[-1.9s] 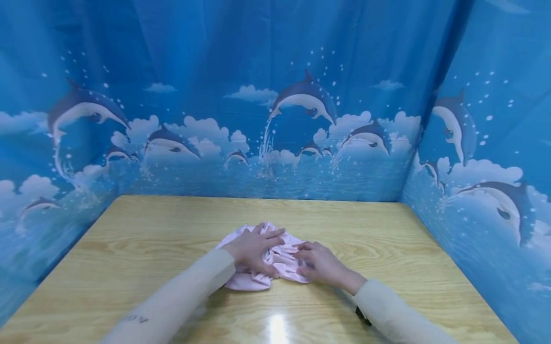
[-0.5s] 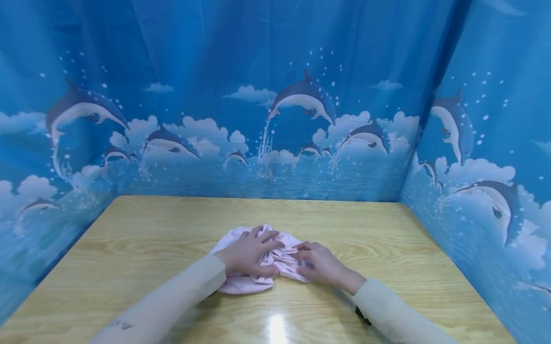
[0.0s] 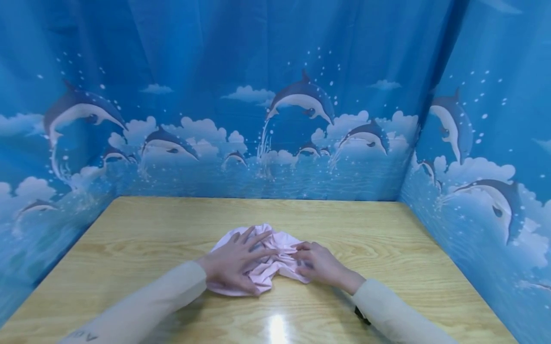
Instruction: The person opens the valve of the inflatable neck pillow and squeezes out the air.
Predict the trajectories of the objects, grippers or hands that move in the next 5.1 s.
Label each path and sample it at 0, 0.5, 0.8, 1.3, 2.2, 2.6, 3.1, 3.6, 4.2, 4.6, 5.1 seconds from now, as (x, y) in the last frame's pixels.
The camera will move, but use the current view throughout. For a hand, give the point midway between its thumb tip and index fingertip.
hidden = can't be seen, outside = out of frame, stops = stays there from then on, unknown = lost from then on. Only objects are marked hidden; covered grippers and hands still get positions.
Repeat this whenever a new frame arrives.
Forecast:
left hand: (270, 271) (270, 269) (271, 266) (274, 262) (283, 256) (285, 256) (283, 252) (282, 253) (283, 250) (279, 246) (260, 249)

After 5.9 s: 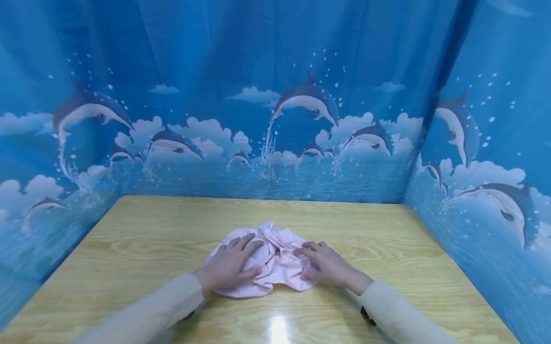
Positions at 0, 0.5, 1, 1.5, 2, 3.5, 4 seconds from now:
left hand: (262, 255) (258, 252) (247, 247) (249, 257) (250, 264) (241, 258) (241, 259)
right hand: (296, 265) (301, 263) (306, 262) (303, 258) (301, 257) (318, 245) (323, 246)

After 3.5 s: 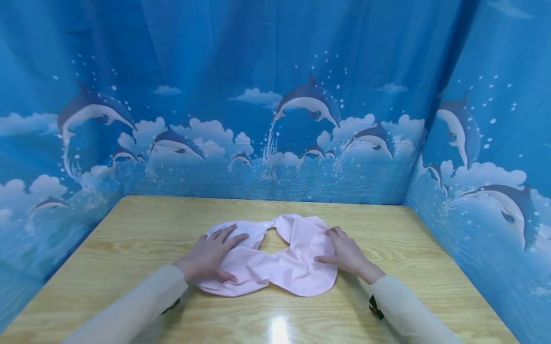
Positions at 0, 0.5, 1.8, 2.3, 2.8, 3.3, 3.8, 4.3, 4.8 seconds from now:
right hand: (319, 246) (324, 246) (318, 234) (319, 235) (305, 252) (301, 268) (304, 262) (305, 262) (306, 272)

